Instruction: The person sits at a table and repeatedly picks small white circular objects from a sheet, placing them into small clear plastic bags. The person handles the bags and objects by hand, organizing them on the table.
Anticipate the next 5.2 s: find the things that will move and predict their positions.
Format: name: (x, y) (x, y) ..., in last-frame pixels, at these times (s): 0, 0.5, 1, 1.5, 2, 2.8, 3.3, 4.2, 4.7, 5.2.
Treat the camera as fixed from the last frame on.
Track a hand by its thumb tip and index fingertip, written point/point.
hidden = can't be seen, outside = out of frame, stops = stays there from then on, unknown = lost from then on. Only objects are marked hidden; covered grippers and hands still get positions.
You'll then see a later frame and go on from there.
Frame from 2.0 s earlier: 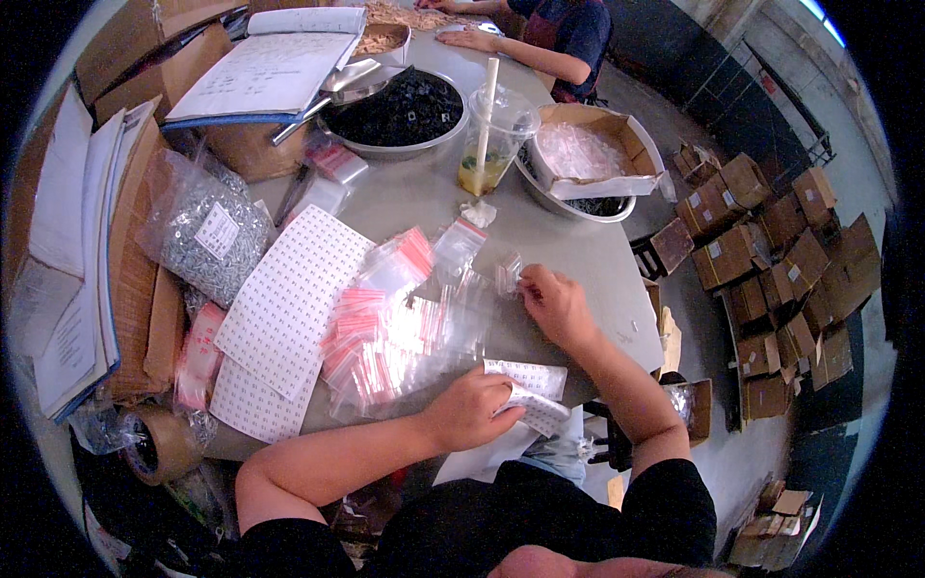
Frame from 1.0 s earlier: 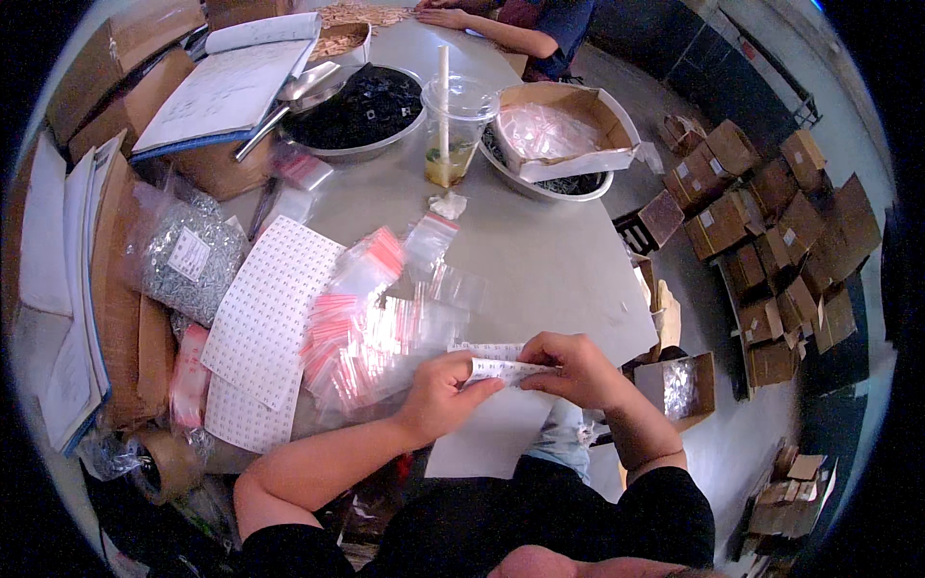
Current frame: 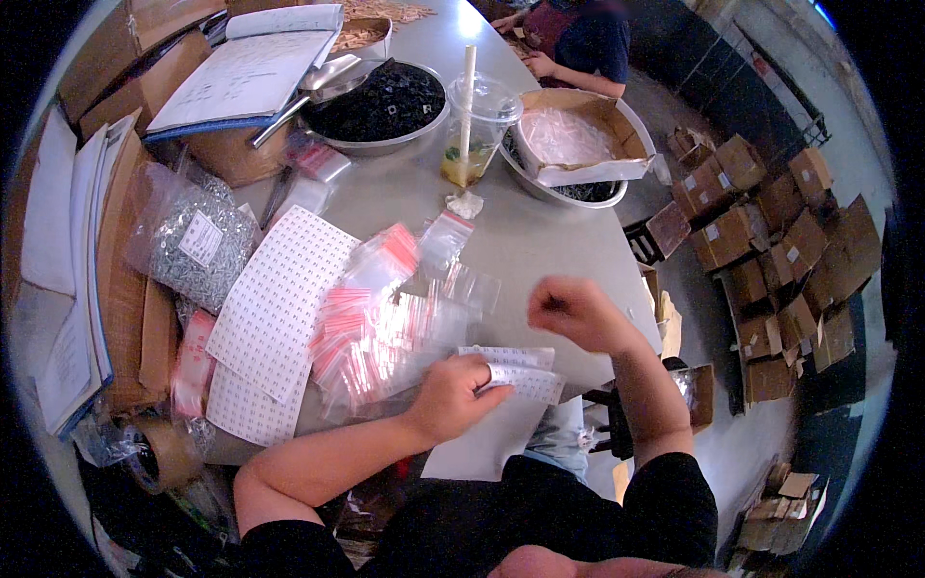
small clear zip bag: (481, 293) (486, 273) (496, 272) (509, 269) (509, 269) (509, 269) (509, 269) (484, 285) (498, 235) (480, 303)
small clear zip bag: (462, 289) (462, 289) (470, 284) (488, 282) (488, 282) (488, 282) (485, 281) (479, 279) (506, 232) (488, 299)
small clear zip bag: hidden hidden hidden (468, 295) (468, 295) (468, 295) (468, 289) (478, 283) (504, 236) (485, 301)
right hand: (531, 331)/(532, 322) (504, 278)/(505, 262) (483, 300)/(486, 290) (506, 343)/(504, 328) (521, 367)/(522, 356) (493, 278)/(491, 258) (470, 301)/(474, 291) (496, 311)/(491, 274) (530, 258)/(523, 246) (510, 317)/(507, 299)

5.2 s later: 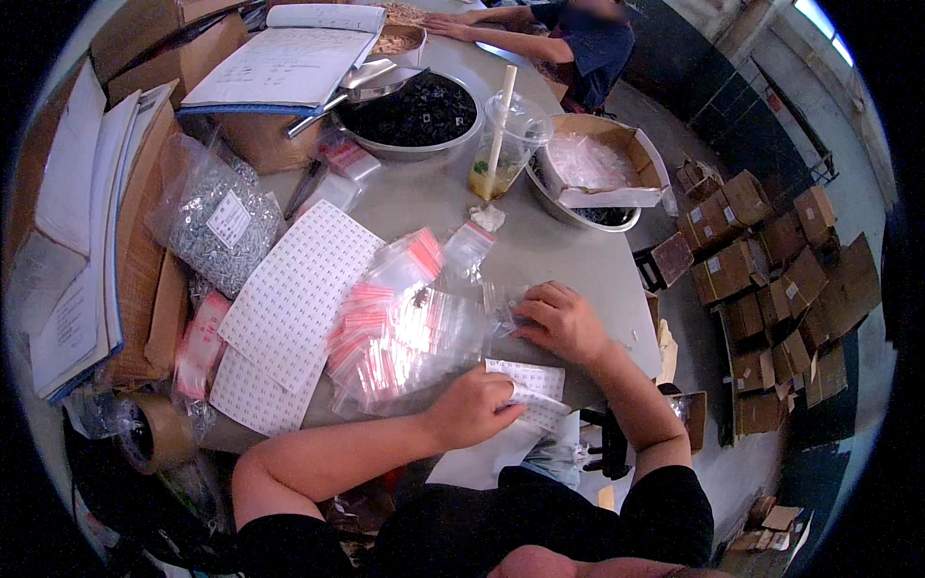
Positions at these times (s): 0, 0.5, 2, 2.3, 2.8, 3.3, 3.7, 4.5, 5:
small clear zip bag: (506, 309) (519, 275) hidden hidden hidden hidden hidden hidden hidden
small clear zip bag: (503, 309) (517, 275) hidden hidden hidden hidden hidden hidden hidden
small clear zip bag: (500, 311) (514, 278) hidden hidden hidden hidden hidden hidden hidden
small clear zip bag: hidden hidden (474, 326) (468, 322) (520, 300) hidden hidden (554, 308) (548, 302)
small clear zip bag: hidden hidden hidden hidden (475, 320) (500, 301) (506, 304) (519, 311) (519, 311)
small clear zip bag: hidden hidden hidden hidden hidden (469, 313) (482, 295) stops
left hand: (521, 408)/(501, 407) (520, 410)/(501, 407) (509, 395)/(490, 394) (523, 419)/(505, 415) stops
right hand: (522, 329)/(521, 311) (540, 277)/(535, 263) (523, 396)/(522, 389) (474, 318)/(468, 304) (526, 305)/(534, 284) (502, 302)/(507, 288) (479, 303)/(488, 298) (520, 386)/(519, 376) (549, 305)/(549, 293)

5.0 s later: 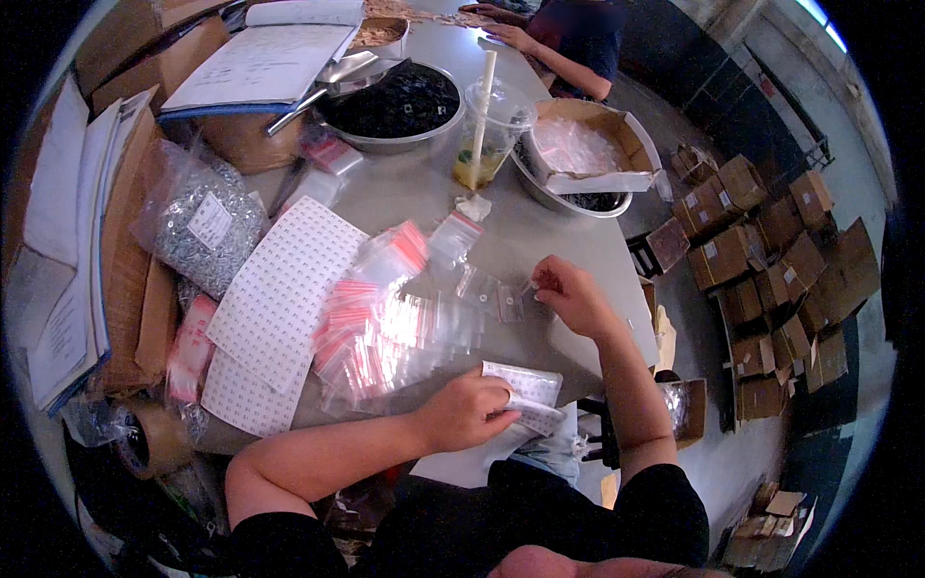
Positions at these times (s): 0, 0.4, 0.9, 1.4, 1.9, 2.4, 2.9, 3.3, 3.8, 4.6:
small clear zip bag: (538, 292) (537, 297) (559, 283) (547, 286) (540, 281) (507, 272) (564, 152) hidden hidden hidden
small clear zip bag: (509, 301) (509, 301) (522, 295) (535, 289) (527, 283) (502, 272) (561, 152) hidden hidden hidden
small clear zip bag: (477, 288) (477, 288) (479, 288) (498, 282) (498, 282) (498, 272) (558, 152) hidden hidden hidden
small clear zip bag: hidden hidden hidden hidden hidden hidden hidden (468, 327) (468, 327) (469, 295)
left hand: (513, 419)/(493, 413) (514, 418)/(495, 414) (514, 419)/(496, 414) (514, 419)/(496, 414) (515, 417)/(496, 412) (514, 421)/(499, 413) (515, 411)/(493, 408) (509, 395)/(498, 389) (513, 409)/(498, 402) (518, 416)/(498, 411)
right hand: (540, 295)/(539, 282) (531, 301)/(536, 288) (494, 296)/(501, 286) (529, 300)/(548, 269) (535, 290)/(542, 270) (510, 288)/(508, 265) (576, 168)/(577, 153) (507, 387)/(504, 368) (500, 371)/(501, 355) (475, 307)/(477, 294)

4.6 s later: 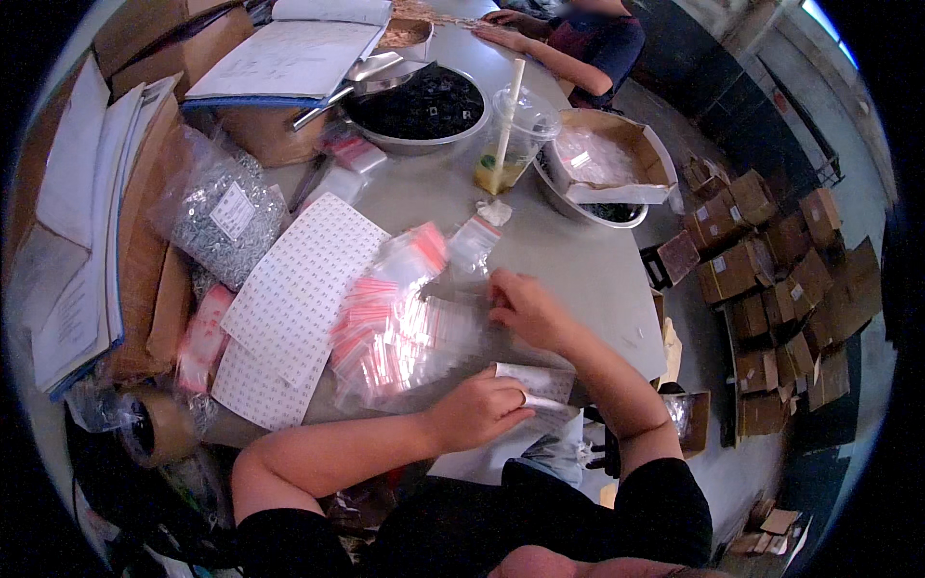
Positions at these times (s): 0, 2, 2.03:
small clear zip bag: (486, 298) (461, 250) (460, 249)
right hand: (490, 310)/(493, 298) (471, 277)/(466, 250) (472, 275)/(467, 247)

